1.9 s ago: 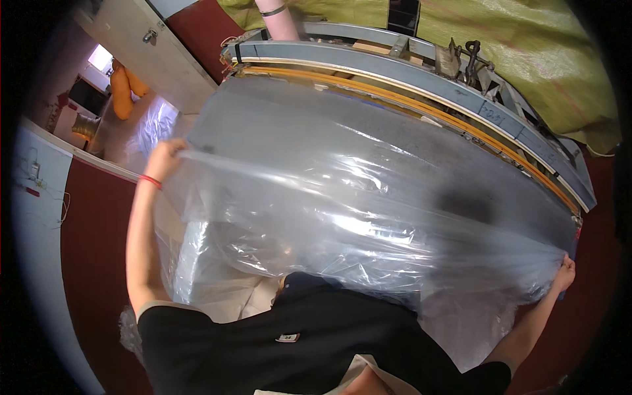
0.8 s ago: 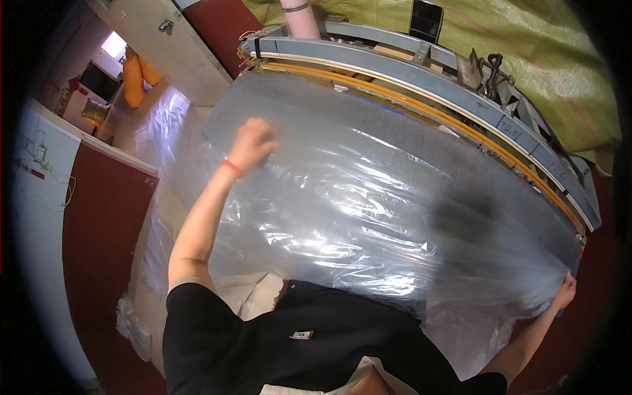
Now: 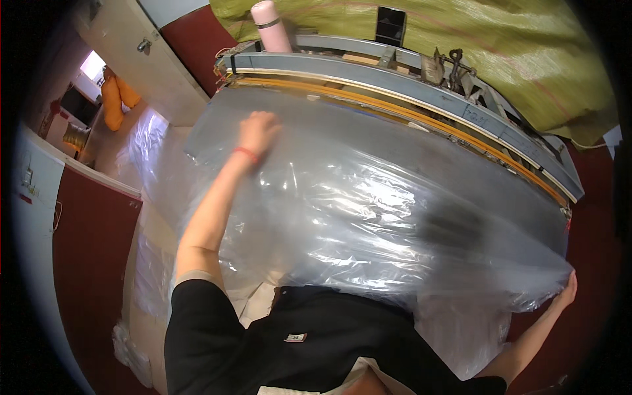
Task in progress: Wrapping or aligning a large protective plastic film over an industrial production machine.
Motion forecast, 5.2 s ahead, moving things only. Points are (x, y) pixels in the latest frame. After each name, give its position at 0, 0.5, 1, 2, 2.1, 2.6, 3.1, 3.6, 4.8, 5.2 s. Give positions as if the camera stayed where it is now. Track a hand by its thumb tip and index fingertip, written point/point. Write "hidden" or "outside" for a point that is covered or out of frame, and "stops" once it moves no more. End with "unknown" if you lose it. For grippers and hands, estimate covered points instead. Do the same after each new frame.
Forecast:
large clear plastic film: (355, 217) (416, 210) (418, 207) (325, 224) (321, 231) (355, 255) (401, 233) (446, 254) (383, 230) (385, 229)
left hand: (278, 125)/(273, 121) (249, 89)/(249, 94) (251, 82)/(252, 86) (247, 155)/(249, 150) (247, 161)/(249, 152) (186, 175)/(185, 174) (229, 118)/(216, 104) (374, 125)/(372, 126) (337, 186)/(343, 157) (340, 176)/(344, 150)
right hand: (574, 272)/(572, 269) (562, 207)/(561, 211) (566, 207)/(564, 208) (384, 152)/(389, 122) (332, 165)/(335, 149) (572, 258)/(570, 257) (563, 259)/(563, 263) stops

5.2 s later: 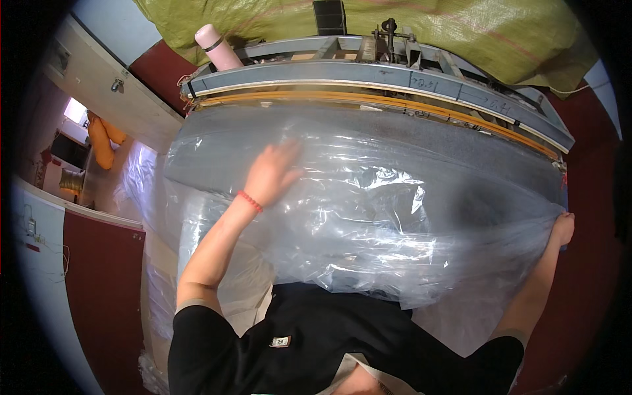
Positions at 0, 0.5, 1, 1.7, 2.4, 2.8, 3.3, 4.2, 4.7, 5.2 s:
large clear plastic film: (360, 217) (364, 220) (392, 203) (391, 189) (369, 218) (327, 247) (312, 241) (324, 208) (362, 220) (419, 234)
left hand: (300, 173)/(299, 147) (294, 140)/(285, 141) (242, 104)/(246, 107) (225, 101)/(228, 102) (294, 126)/(293, 133) (299, 163)/(294, 161) (292, 173)/(281, 174) (182, 167)/(174, 161) (198, 128)/(192, 124) (457, 194)/(460, 197)
right hand: (566, 211)/(568, 215) (577, 220)/(575, 221) (577, 187)/(574, 185) (546, 151)/(547, 154) (581, 210)/(586, 212) (337, 168)/(333, 154) (326, 153)/(320, 147) (570, 211)/(569, 214) (564, 207)/(565, 206) (563, 202)/(559, 205)

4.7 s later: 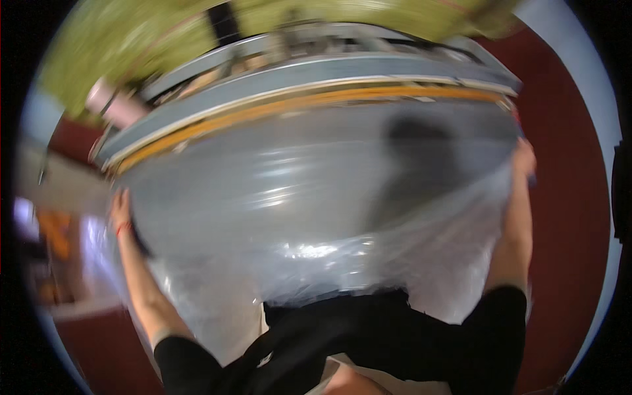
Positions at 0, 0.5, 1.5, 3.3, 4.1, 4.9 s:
large clear plastic film: (326, 232) (386, 217) (342, 251) (345, 208) (341, 193) (293, 229)
left hand: (130, 188)/(124, 185) (419, 180)/(422, 181) (200, 314)/(203, 308) (151, 157)/(158, 163) (149, 147)/(151, 149) (159, 243)/(153, 231)
right hand: (523, 145)/(523, 144) (521, 142)/(517, 145) (521, 138)/(519, 139) (515, 113)/(514, 115) (503, 103)/(504, 104) (458, 130)/(459, 133)

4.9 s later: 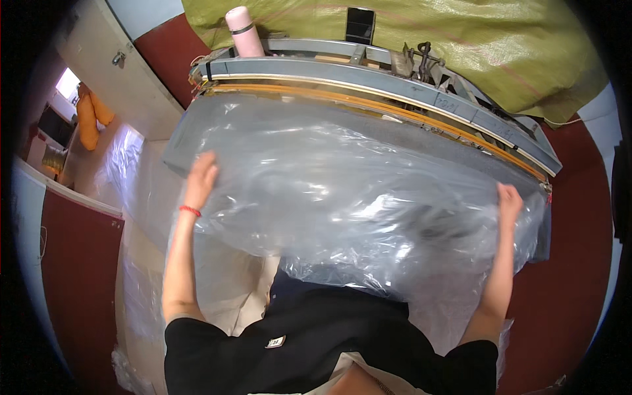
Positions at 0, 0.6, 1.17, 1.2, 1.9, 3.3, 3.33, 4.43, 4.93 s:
large clear plastic film: (351, 207) (356, 232) (361, 217) (362, 216) (373, 208) (377, 214) (369, 219) (324, 211) (324, 191)
left hand: (215, 169)/(213, 157) (255, 193)/(254, 200) (271, 139)/(272, 141) (272, 128)/(272, 130) (272, 104)/(270, 109) (289, 109)/(293, 114) (297, 114)/(298, 118) (159, 173)/(157, 167) (206, 121)/(193, 115)
right hand: (502, 186)/(501, 189) (530, 219)/(529, 224) (530, 221)/(530, 224) (530, 220)/(530, 224) (540, 210)/(536, 211) (505, 265)/(503, 274) (495, 275)/(494, 281) (529, 188)/(526, 186) (547, 222)/(548, 227)

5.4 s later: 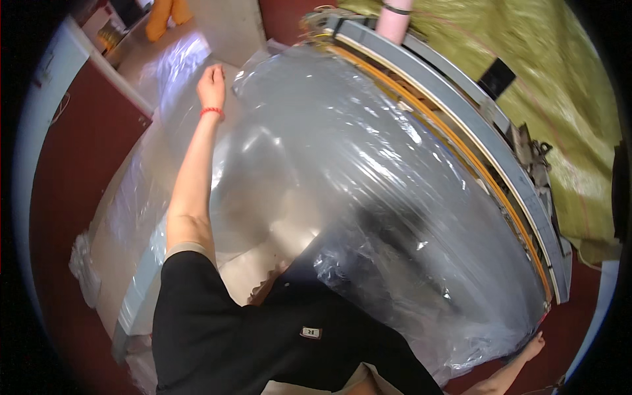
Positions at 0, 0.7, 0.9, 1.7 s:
large clear plastic film: (336, 197) (295, 200) (249, 219) (302, 206)
left hand: (227, 69)/(228, 68) (172, 125)/(175, 125) (231, 167)/(232, 168) (135, 120)/(138, 113)
right hand: (541, 333)/(537, 341) (528, 217)/(529, 213) (364, 207)/(362, 166) (539, 173)/(546, 159)

